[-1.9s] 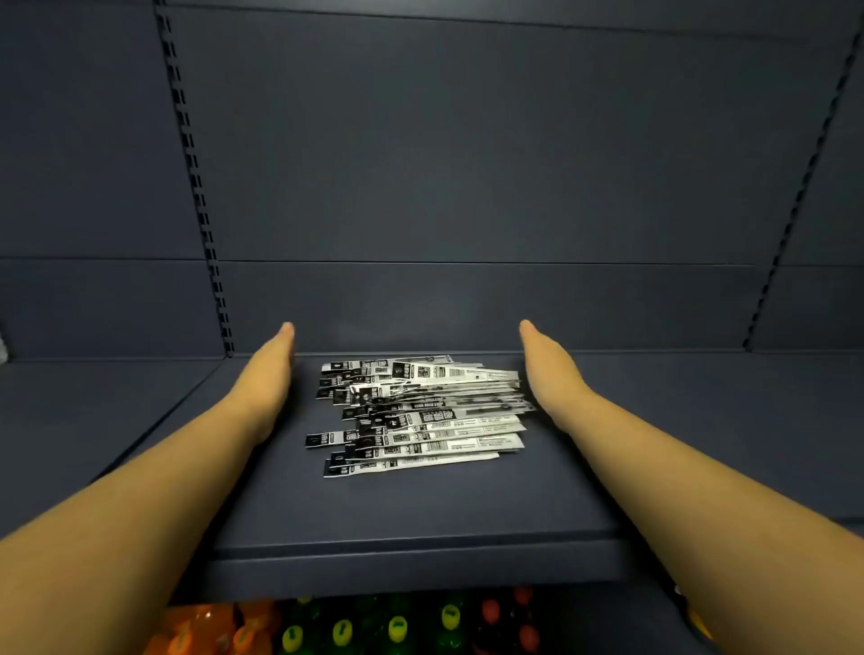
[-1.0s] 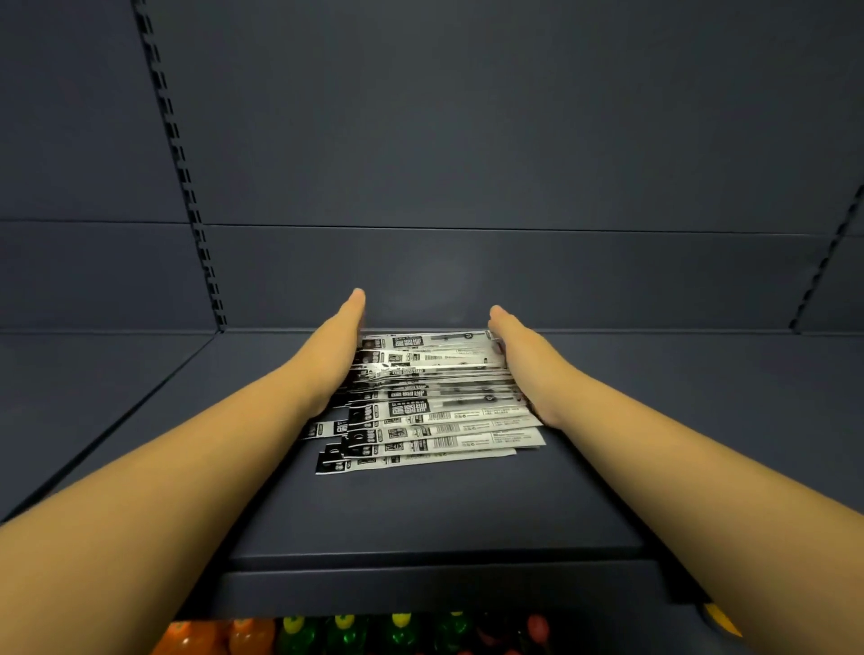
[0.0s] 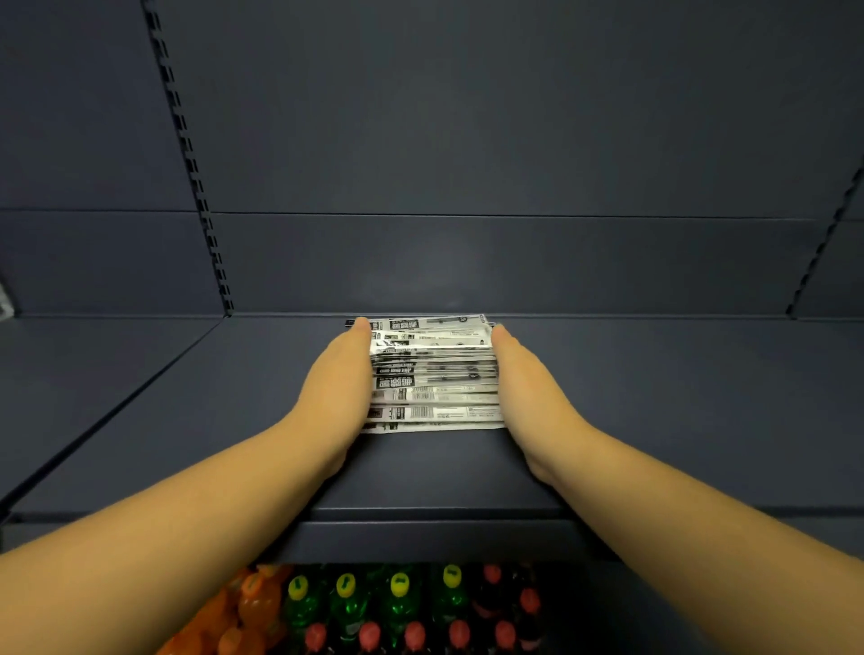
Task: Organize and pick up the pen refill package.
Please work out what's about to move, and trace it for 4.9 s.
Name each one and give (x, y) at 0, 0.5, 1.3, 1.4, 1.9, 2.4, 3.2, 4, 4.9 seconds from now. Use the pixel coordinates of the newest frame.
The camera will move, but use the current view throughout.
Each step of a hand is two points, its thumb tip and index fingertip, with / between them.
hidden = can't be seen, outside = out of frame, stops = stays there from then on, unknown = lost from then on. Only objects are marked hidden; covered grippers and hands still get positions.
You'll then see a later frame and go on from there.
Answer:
stack of pen refill packages: (432, 377) (428, 375) (424, 378) (422, 378) (421, 377) (438, 376) (433, 371) (431, 370) (415, 309)
left hand: (358, 316)/(388, 330) (347, 309)/(367, 336) (372, 291)/(374, 307) (369, 290)/(367, 304) (378, 301)/(355, 283) (417, 429)/(421, 381) (402, 400)/(416, 384) (401, 392)/(404, 381) (429, 345)/(418, 336)
right hand: (492, 327)/(454, 338) (492, 334)/(459, 345) (473, 282)/(472, 299) (483, 285)/(487, 301) (481, 305)/(482, 310) (554, 384)/(550, 377) (572, 424)/(571, 409) (573, 422)/(577, 406) (576, 430)/(589, 411)

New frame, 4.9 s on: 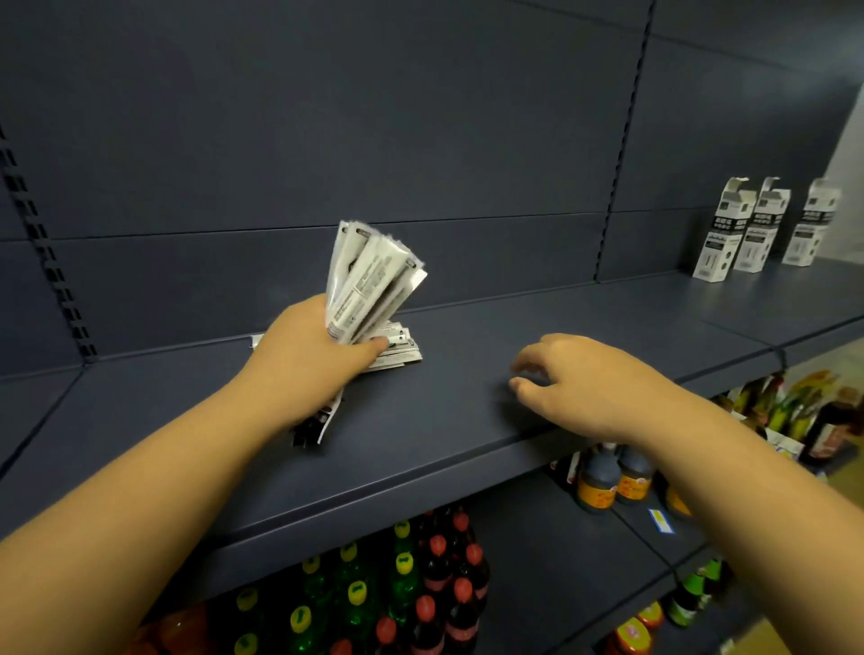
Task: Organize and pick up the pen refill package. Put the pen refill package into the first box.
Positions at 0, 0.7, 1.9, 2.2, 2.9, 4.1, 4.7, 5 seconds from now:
stack of pen refill packages: (354, 308) (564, 302) outside outside outside (770, 292) (781, 292) (779, 294)
left hand: (386, 332)/(378, 325) (615, 314)/(588, 319) outside outside outside (820, 293)/(767, 264) (829, 278)/(779, 253) (823, 226)/(795, 238)
right hand: (508, 376)/(509, 363) (726, 404)/(721, 377) outside outside outside (824, 261)/(810, 256) (811, 257)/(793, 252) (802, 251)/(787, 247)

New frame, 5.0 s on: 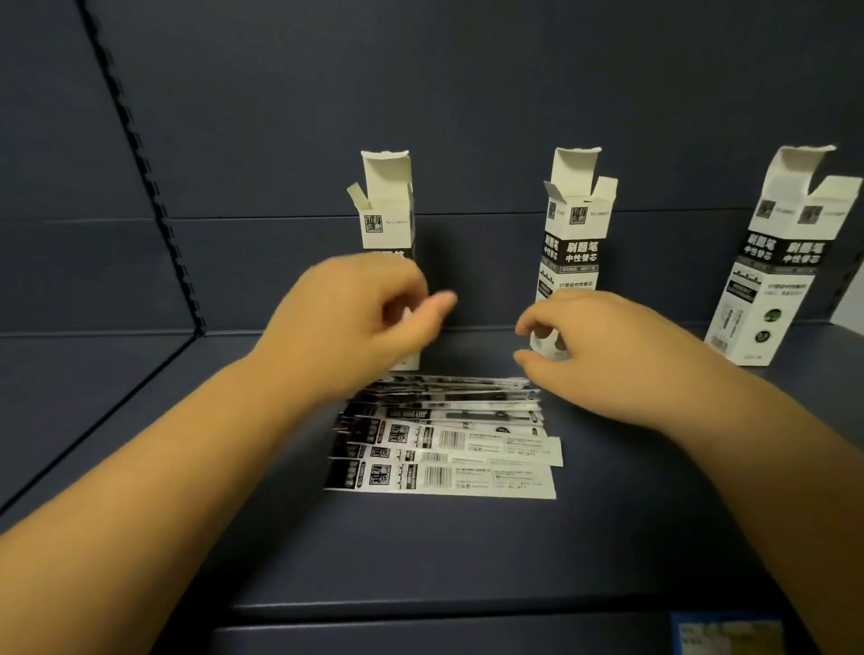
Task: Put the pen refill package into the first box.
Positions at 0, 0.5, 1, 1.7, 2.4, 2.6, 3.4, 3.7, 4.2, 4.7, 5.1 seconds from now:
open white and black refill box: (389, 263) (393, 278) (401, 288) (378, 279) (381, 281) (383, 283) (393, 284) (396, 283) (412, 281) (412, 284) (416, 287)
pair of pen refill packages: hidden hidden hidden (442, 378) (453, 325) (473, 290) (517, 241) (559, 194) (565, 165) (484, 210) (458, 229)
left hand: (448, 298)/(419, 316) (407, 290)/(354, 226) (405, 316)/(397, 255) (381, 307)/(371, 249) (384, 307)/(376, 252) (386, 304)/(375, 248) (395, 311)/(386, 245) (399, 312)/(393, 244) (413, 329)/(419, 259) (418, 329)/(426, 258) (415, 322)/(416, 251)
right hand: (512, 348)/(510, 329) (447, 357)/(451, 354) (441, 403)/(440, 401) (453, 392)/(444, 384) (461, 347)/(472, 345) (467, 320)/(476, 316) (493, 252)/(489, 253) (525, 209)/(525, 202) (505, 188)/(511, 198) (427, 259)/(447, 233) (434, 244)/(431, 235)

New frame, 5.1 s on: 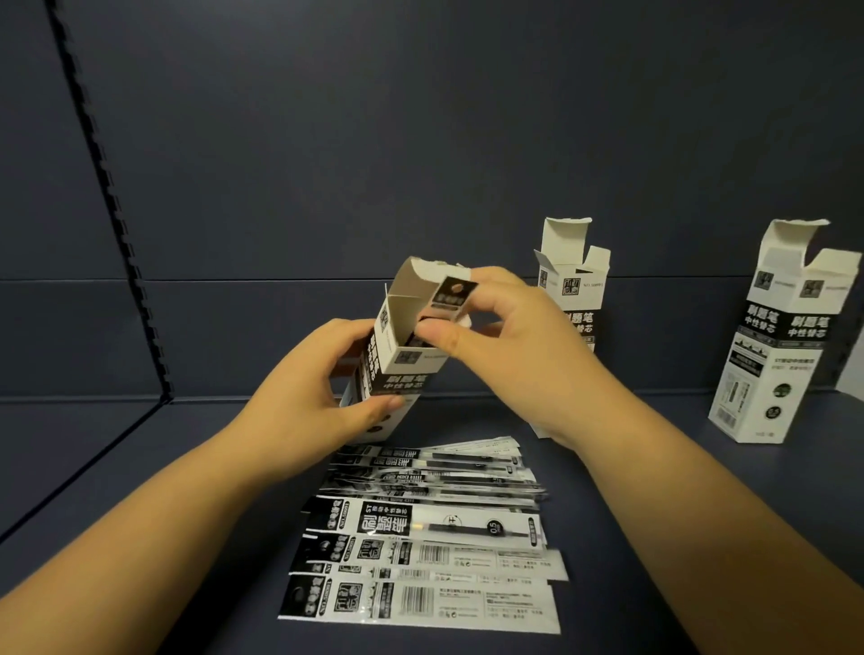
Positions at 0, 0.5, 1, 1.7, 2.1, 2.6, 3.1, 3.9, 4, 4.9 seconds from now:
open white and black refill box: (397, 366) (394, 370) (381, 360) (373, 359) (373, 359) (366, 353) (368, 355) (368, 355) (367, 356) (376, 360)
pair of pen refill packages: hidden hidden hidden (427, 476) (432, 465) (436, 448) (440, 457) (477, 359) (485, 349) (538, 281)
left hand: (397, 400)/(399, 323) (395, 398)/(392, 318) (381, 386)/(371, 315) (379, 381)/(365, 315) (375, 381)/(364, 315) (371, 374)/(356, 309) (373, 377)/(357, 312) (376, 379)/(361, 314) (378, 380)/(363, 314) (379, 387)/(372, 322)
right hand: (416, 321)/(414, 310) (456, 298)/(449, 285) (432, 506)/(434, 480) (455, 483)/(447, 482) (447, 481)/(433, 469) (450, 457)/(446, 458) (452, 474)/(455, 459) (468, 386)/(451, 385) (476, 373)/(456, 371) (524, 290)/(506, 291)

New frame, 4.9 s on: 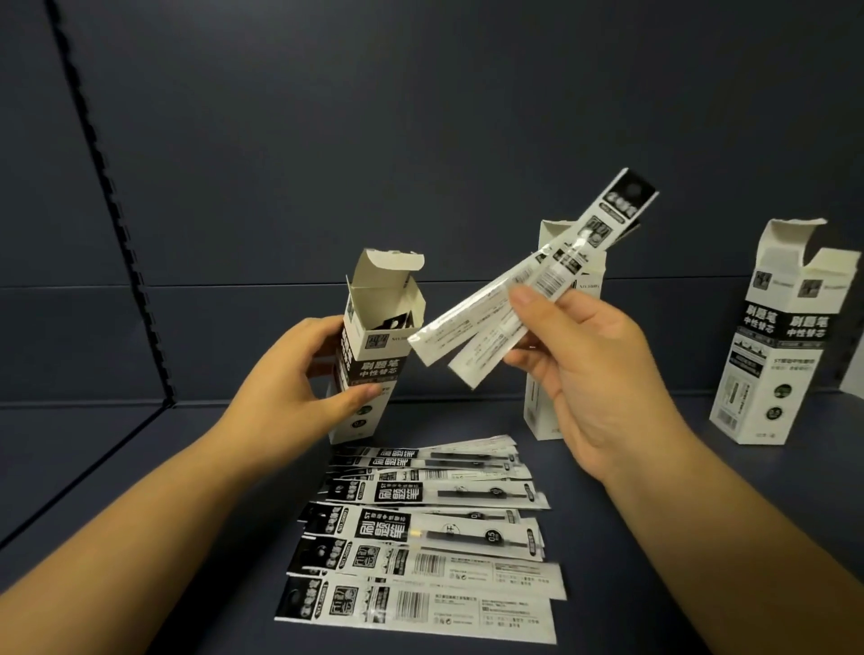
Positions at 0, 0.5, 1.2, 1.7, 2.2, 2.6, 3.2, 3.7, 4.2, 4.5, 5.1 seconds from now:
open white and black refill box: (373, 363) (386, 365) (395, 365) (398, 368) (400, 372) (396, 369) (380, 362) (372, 357) (346, 339) (338, 333) (352, 341)
pair of pen refill packages: (532, 284) (567, 262) (556, 255) (501, 276) (436, 351) hidden hidden hidden hidden hidden hidden
pair of pen refill packages: hidden hidden hidden hidden hidden hidden hidden (427, 452) (443, 423) (453, 361) (504, 336)
left hand: (376, 390)/(368, 326) (385, 399)/(384, 330) (391, 406)/(396, 333) (408, 418)/(410, 341) (403, 406)/(403, 330) (396, 400)/(391, 324) (384, 386)/(370, 318) (376, 380)/(358, 313) (357, 361)/(334, 301) (350, 355)/(322, 297) (360, 367)/(337, 301)
right hand: (517, 292)/(500, 293) (513, 283)/(501, 291) (495, 288)/(496, 302) (447, 315)/(448, 311) (445, 332)/(442, 310) (456, 327)/(441, 305) (447, 472)/(446, 452) (466, 453)/(449, 464) (481, 440)/(458, 446) (472, 399)/(462, 400) (482, 369)/(470, 359)

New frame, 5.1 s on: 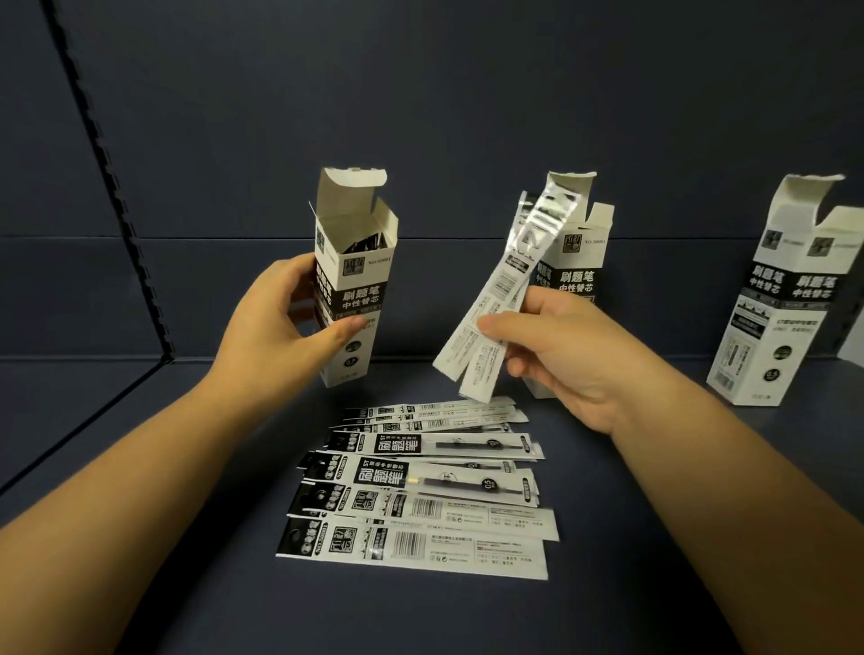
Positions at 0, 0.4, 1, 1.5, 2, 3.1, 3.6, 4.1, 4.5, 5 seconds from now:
open white and black refill box: (351, 294) (360, 305) (371, 313) (372, 316) (392, 321) (399, 323) (395, 324) (366, 307) (360, 306) (348, 300)
pair of pen refill packages: (506, 290) (512, 300) (517, 284) (537, 259) (584, 229) hidden hidden hidden hidden hidden
pair of pen refill packages: hidden hidden hidden hidden hidden hidden hidden (432, 413) (432, 406) (454, 375)
left hand: (360, 321)/(336, 253) (366, 331)/(351, 259) (374, 339)/(362, 268) (374, 343)/(367, 272) (392, 364)/(398, 288) (399, 368)/(404, 288) (396, 359)/(398, 283) (372, 332)/(357, 265) (365, 326)/(348, 264) (358, 321)/(336, 260)
right hand: (482, 323)/(471, 314) (480, 307)/(465, 312) (478, 294)/(478, 293) (501, 259)/(487, 260) (526, 236)/(515, 227) (462, 278)/(449, 275) (463, 287)/(450, 271) (449, 413)/(431, 388) (464, 400)/(434, 404) (484, 378)/(474, 400)

